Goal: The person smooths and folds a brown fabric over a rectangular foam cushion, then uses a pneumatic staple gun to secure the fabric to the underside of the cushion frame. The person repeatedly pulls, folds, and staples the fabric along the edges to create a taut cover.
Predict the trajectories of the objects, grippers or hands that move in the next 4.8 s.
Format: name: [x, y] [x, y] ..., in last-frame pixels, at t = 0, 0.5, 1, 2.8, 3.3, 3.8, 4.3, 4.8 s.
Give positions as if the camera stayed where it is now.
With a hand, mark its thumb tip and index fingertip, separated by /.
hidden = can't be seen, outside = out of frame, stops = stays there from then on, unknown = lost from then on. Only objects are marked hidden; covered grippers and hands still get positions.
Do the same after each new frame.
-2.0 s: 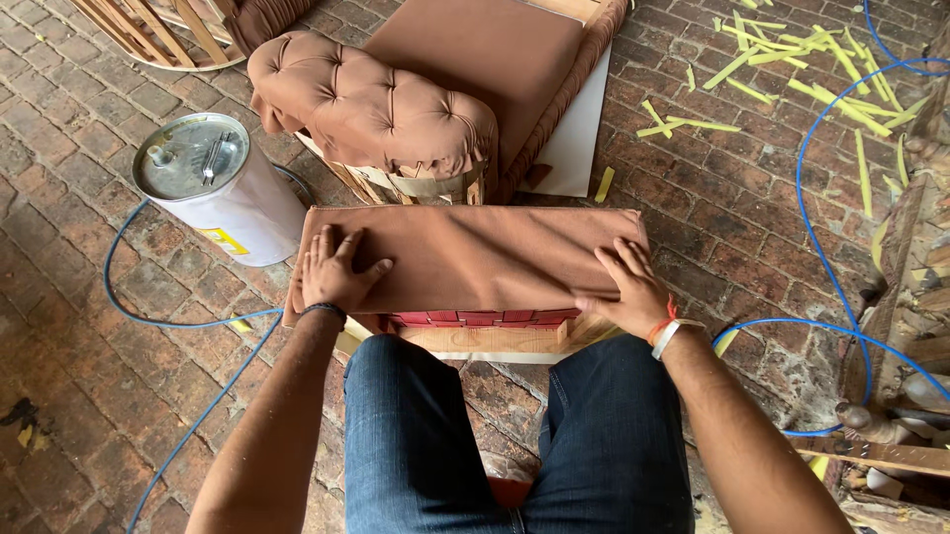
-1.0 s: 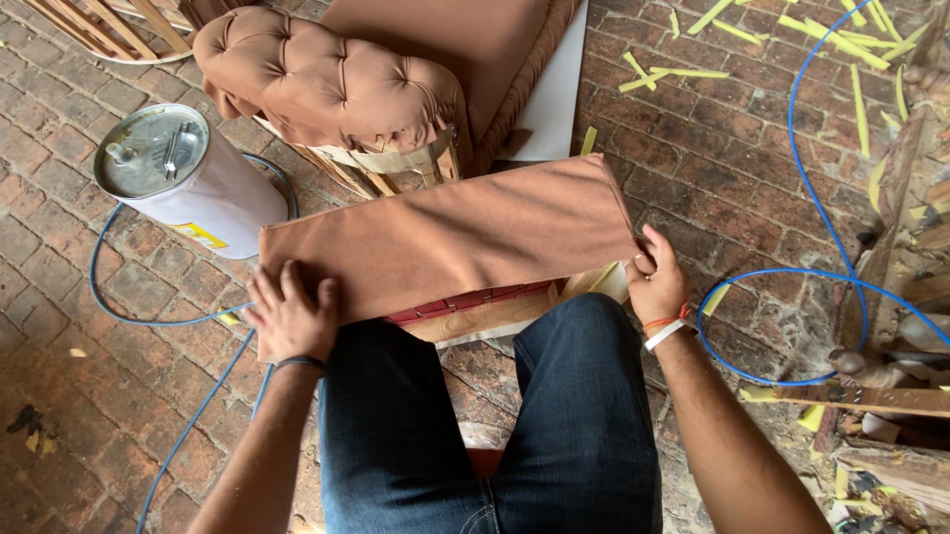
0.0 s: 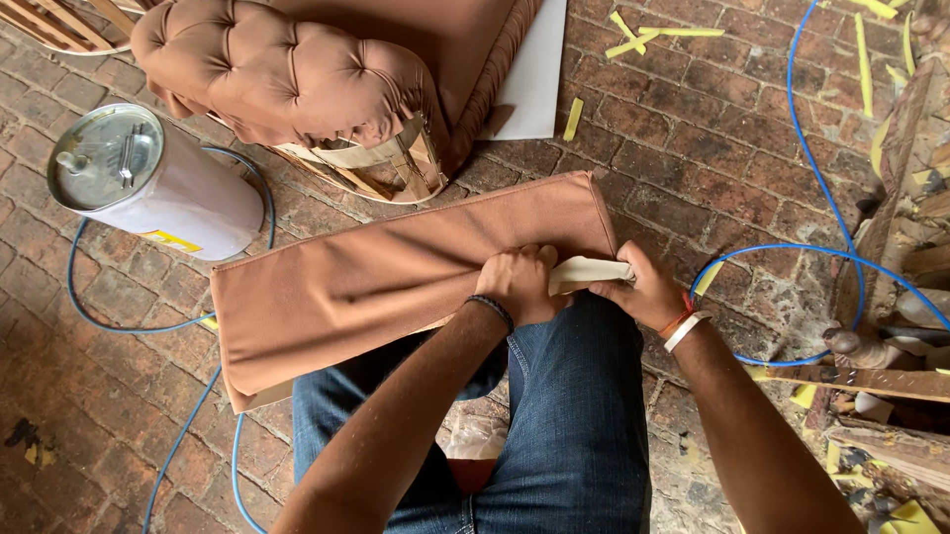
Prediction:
brown fabric-covered cushion frame: [416, 279] [414, 291] [413, 296] [392, 252] [419, 242] [390, 255] stops
left hand: [561, 294]/[541, 264] [543, 305]/[540, 307] [540, 318]/[538, 321] [585, 263]/[599, 232] [587, 275]/[599, 238] [589, 268]/[610, 232] [575, 268]/[601, 230] [573, 261]/[606, 230]
right hand: [592, 286]/[619, 272] [609, 303]/[623, 309] [613, 319]/[632, 316] [825, 478]/[838, 480] outside outside [594, 348]/[603, 305] [593, 344]/[599, 304]

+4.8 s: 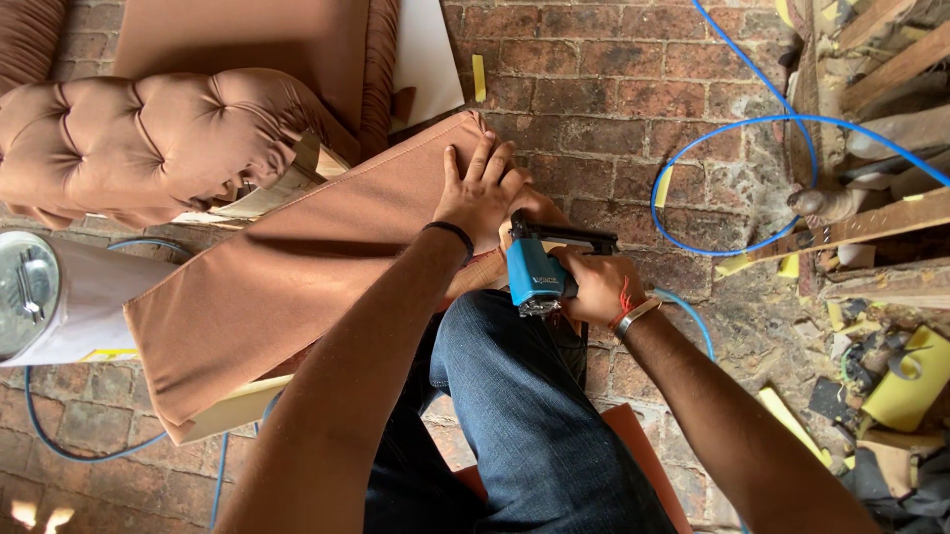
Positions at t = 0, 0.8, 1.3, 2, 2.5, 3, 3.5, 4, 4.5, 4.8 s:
brown fabric-covered cushion frame: [324, 274] [311, 226] [270, 228] [274, 223] [287, 198] [270, 208] [260, 206] [274, 205] [262, 209] [269, 203]
blue pneumatic staple gun: [546, 267] [477, 160] [93, 108] [132, 104] stops
left hand: [508, 216]/[529, 172] [200, 229]/[200, 250] [197, 305]/[142, 288] [187, 331]/[142, 322] [212, 318]/[158, 317] [256, 373]/[186, 372] [224, 372]/[217, 365] [227, 364]/[233, 364] [251, 374]/[261, 375] [255, 373]/[259, 375]
right hand: [559, 290]/[550, 248] [481, 190]/[468, 136] [113, 136]/[74, 100] [275, 201]/[264, 176] [358, 196]/[312, 145] [335, 247]/[281, 203] [232, 354]/[215, 352] [245, 342]/[245, 334] [254, 365]/[277, 344] [253, 364]/[273, 344]

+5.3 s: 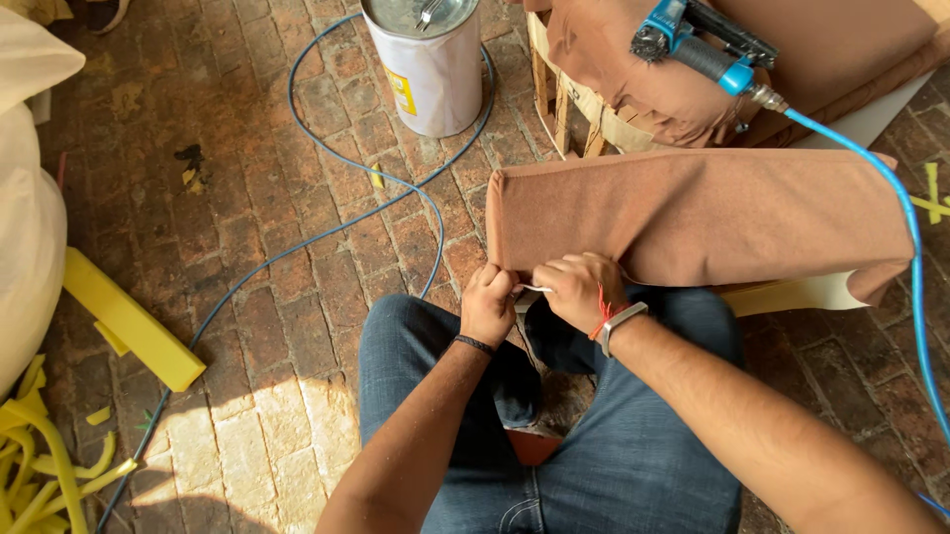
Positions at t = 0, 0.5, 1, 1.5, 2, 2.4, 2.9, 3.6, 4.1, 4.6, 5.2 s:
brown fabric-covered cushion frame: [698, 220] [696, 213] [702, 210] [686, 198] [690, 206] [692, 208] [695, 215] stops
blue pneumatic staple gun: [702, 47] [702, 47] [702, 47] [695, 37] [577, 310] [566, 306] [574, 316] [763, 43] [667, 33] [679, 30] [679, 30]
left hand: [517, 285]/[515, 281] [519, 257]/[517, 211] [523, 266]/[527, 209] [517, 267]/[524, 205] [511, 272]/[525, 205] [504, 267]/[529, 206] [501, 266]/[526, 211] [545, 255]/[530, 214] [548, 253]/[529, 216] [542, 252]/[505, 199] [517, 221]/[497, 184]
right hand: [543, 273]/[544, 279] [541, 267]/[543, 280] [578, 195]/[570, 192] [658, 92]/outside [590, 335]/[571, 279] [575, 328]/[557, 292] [582, 336]/[560, 286] [743, 94]/[759, 13] [653, 75]/[645, 11] [579, 255]/[600, 208] [534, 282]/[549, 262]

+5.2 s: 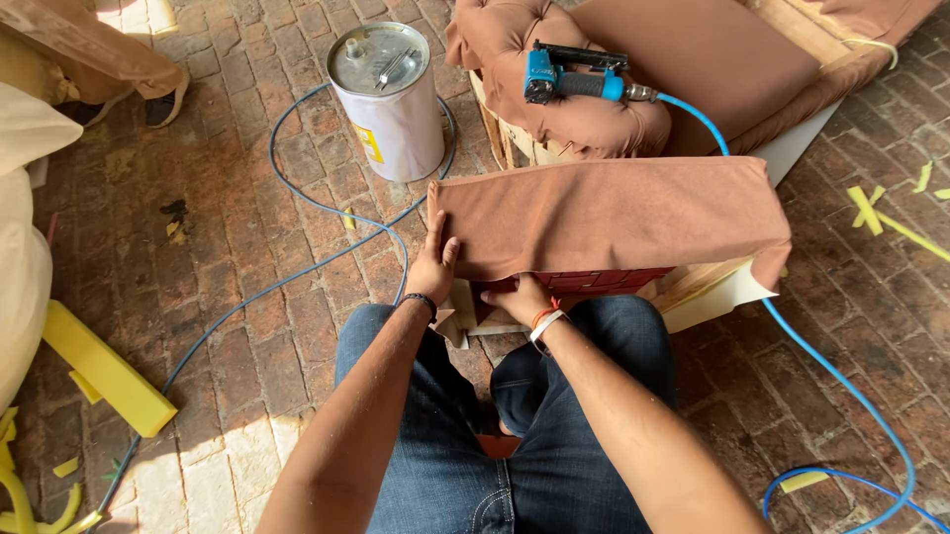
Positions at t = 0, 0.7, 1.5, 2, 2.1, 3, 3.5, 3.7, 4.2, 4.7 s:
brown fabric-covered cushion frame: [609, 225] [612, 230] [606, 232] [578, 206] [535, 189] [414, 168] [428, 179] [498, 196] [547, 227] [511, 235]
left hand: [458, 237]/[441, 208] [458, 252]/[441, 223] [463, 256]/[444, 223] [390, 286]/[400, 298] [371, 276]/[395, 298] [390, 150]/[393, 157] [546, 225]/[542, 199] [505, 251]/[516, 239] [367, 222]/[387, 229] [291, 216]/[330, 215]
right hand: [480, 294]/[496, 277] [444, 299]/[446, 279] [440, 274]/[441, 256] [529, 201]/[520, 192] [562, 157]/[552, 146] [589, 215]/[569, 207] [609, 174]/[617, 142] [662, 188]/[672, 154] [715, 226]/[719, 219] [672, 245]/[680, 215]

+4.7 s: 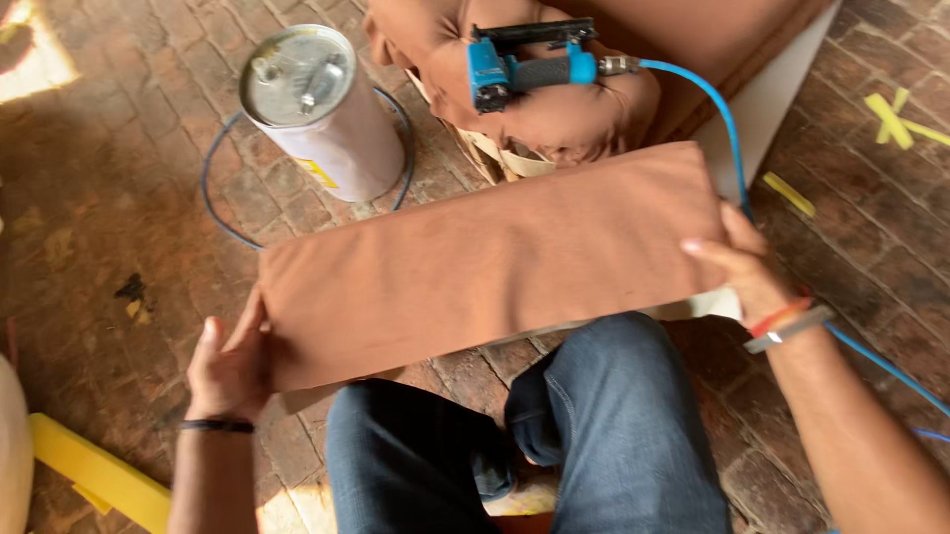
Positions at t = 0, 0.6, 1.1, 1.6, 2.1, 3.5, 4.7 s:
brown fabric-covered cushion frame: [493, 270] [449, 265] [448, 258] [438, 260] [428, 267] [426, 298] [428, 262]
left hand: [225, 316]/[279, 285] [522, 311]/[497, 244] [608, 257]/[597, 216] [575, 248]/[596, 203] [577, 270]/[592, 241] [598, 336]/[589, 325] [601, 319]/[593, 300]
right hand: [688, 243]/[690, 196] [643, 253]/[651, 191] [640, 241]/[664, 203] [657, 228]/[649, 199] [642, 273]/[646, 244] [627, 322]/[653, 322] [626, 274]/[610, 292]

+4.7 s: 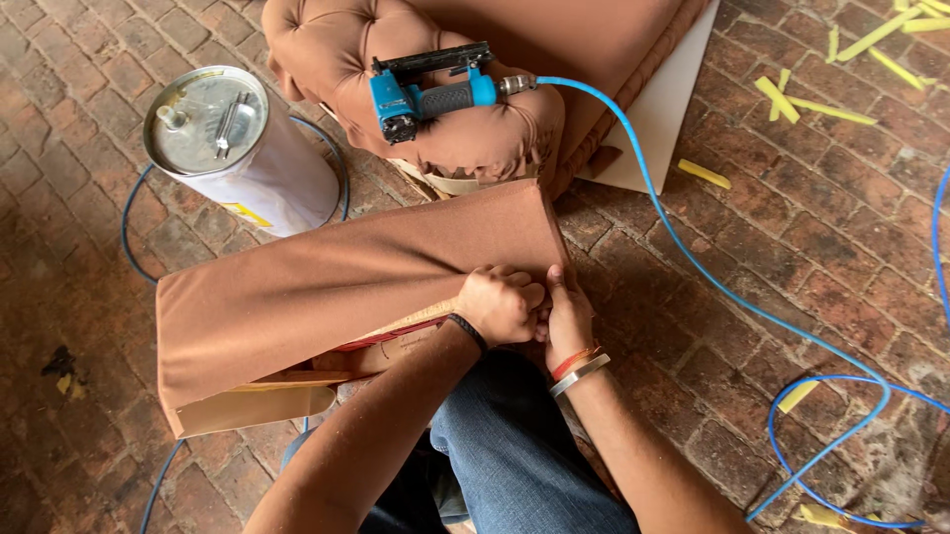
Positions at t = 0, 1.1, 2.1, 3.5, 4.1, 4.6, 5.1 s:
blue pneumatic staple gun: [433, 92] [433, 92] [433, 92] [582, 326] [572, 328] [599, 326] [453, 61]
left hand: [538, 319]/[528, 302] [558, 284]/[564, 226] [564, 271]/[562, 210] [547, 277]/[564, 215] [541, 275]/[562, 215] [533, 266]/[565, 211] [553, 272]/[565, 215]
right hand: [556, 273]/[543, 292] [546, 294]/[539, 304] [601, 195]/[596, 184] [569, 346]/[589, 308] [554, 347]/[578, 313] [589, 339]/[604, 307] [463, 97]/[437, 24]

